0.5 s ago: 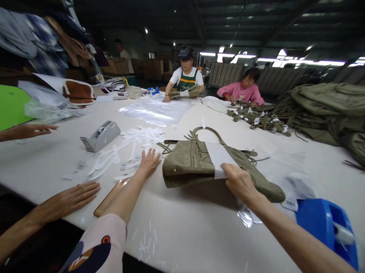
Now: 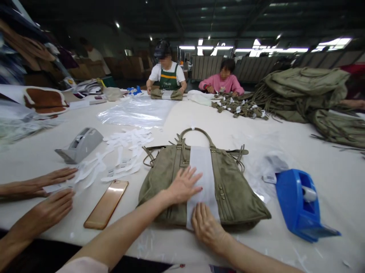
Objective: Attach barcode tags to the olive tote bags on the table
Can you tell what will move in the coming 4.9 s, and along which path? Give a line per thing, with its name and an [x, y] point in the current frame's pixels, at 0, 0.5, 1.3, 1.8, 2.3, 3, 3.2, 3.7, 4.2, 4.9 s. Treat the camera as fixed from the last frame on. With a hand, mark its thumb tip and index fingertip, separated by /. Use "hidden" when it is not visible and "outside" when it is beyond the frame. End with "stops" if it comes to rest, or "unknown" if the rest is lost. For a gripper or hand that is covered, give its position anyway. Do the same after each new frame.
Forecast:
olive tote bag with white paper band: [201, 186] [201, 185] [201, 185] [201, 185] [201, 185] [189, 179] [192, 178] [196, 175] stops
left hand: [196, 185]/[198, 172] [194, 198]/[194, 184] [184, 168]/[184, 167] [190, 178]/[190, 178] [150, 230]/[173, 214] [137, 246]/[136, 228] [134, 242]/[133, 227] [130, 177]/[127, 174] [113, 174]/[116, 177] [127, 186]/[129, 188]
right hand: [198, 217]/[194, 207] [202, 208]/[202, 192] [206, 215]/[202, 198] [204, 215]/[202, 197] [205, 212]/[196, 197] [169, 223]/[161, 204] [172, 218]/[166, 197] [172, 229]/[165, 212] [172, 227]/[165, 212] [175, 225]/[164, 211]

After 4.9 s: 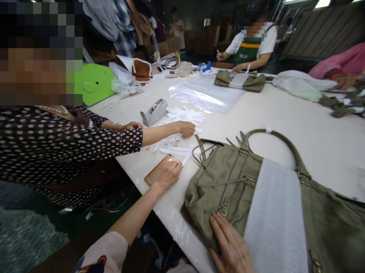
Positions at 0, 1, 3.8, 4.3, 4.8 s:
left hand: [179, 167]/[179, 169] [181, 158]/[181, 160] [131, 102]/[126, 100] [190, 146]/[195, 140] unknown

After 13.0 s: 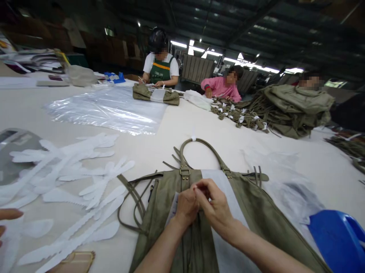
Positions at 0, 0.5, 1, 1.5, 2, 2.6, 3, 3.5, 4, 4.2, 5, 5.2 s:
white barcode tag: [172, 210] [222, 191] [228, 189] [232, 187] [233, 207] [224, 201] [217, 188] [208, 189] [199, 190] stops
left hand: [199, 189]/[202, 187] [212, 199]/[210, 196] [180, 173]/[184, 170] [181, 172]/[186, 170] [178, 175]/[180, 177] [187, 172]/[187, 173] [185, 172]/[185, 173] [186, 171]/[185, 172] [186, 171]/[186, 173] [187, 172]/[186, 173] [189, 173]/[189, 174] [191, 174]/[192, 174]
right hand: [199, 189]/[196, 186] [216, 179]/[213, 181] [206, 172]/[204, 175] [191, 171]/[189, 174] [208, 199]/[199, 177] [201, 185]/[202, 181] [202, 174]/[203, 185] [196, 187]/[191, 185] [201, 190]/[198, 189] [199, 189]/[198, 190] [197, 187]/[195, 188] [196, 179]/[197, 180]

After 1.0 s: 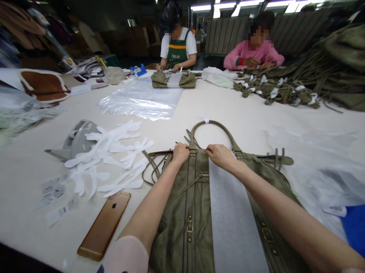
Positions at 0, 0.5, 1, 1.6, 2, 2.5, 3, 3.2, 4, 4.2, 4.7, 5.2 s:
white barcode tag: [222, 164] [230, 164] [226, 179] [220, 174] [214, 163] [207, 164] [201, 165] [200, 164] [201, 165] stops
left hand: [186, 151]/[190, 149] [188, 151]/[192, 149] [183, 152]/[185, 154] [190, 150]/[191, 151] [189, 149]/[189, 151] [189, 149]/[189, 150] [189, 149]/[190, 150] [190, 149]/[190, 151] [191, 150]/[192, 151] [193, 152]/[195, 152] [195, 154]/[196, 155] [195, 154]/[197, 157]
right hand: [208, 150]/[207, 153] [195, 150]/[194, 152] [207, 173]/[202, 155] [201, 161]/[205, 159] [202, 151]/[204, 161] [198, 163]/[194, 161] [202, 166]/[200, 165] [202, 165]/[201, 166] [198, 163]/[197, 163] [198, 156]/[199, 157] [198, 151]/[200, 151] [197, 152]/[199, 153]

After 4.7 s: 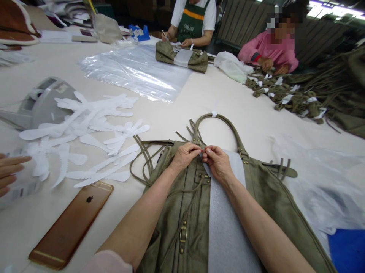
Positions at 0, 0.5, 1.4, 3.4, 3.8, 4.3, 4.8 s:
white barcode tag: [206, 168] [207, 169] [207, 171] [197, 170] stops
left hand: [200, 151]/[202, 152] [200, 152]/[201, 155] [199, 153]/[202, 153] [132, 262]/[139, 236] unknown
right hand: [207, 149]/[207, 149] [204, 150]/[205, 150] [201, 150]/[202, 149] outside outside/[327, 263] [330, 268]/[312, 252] outside

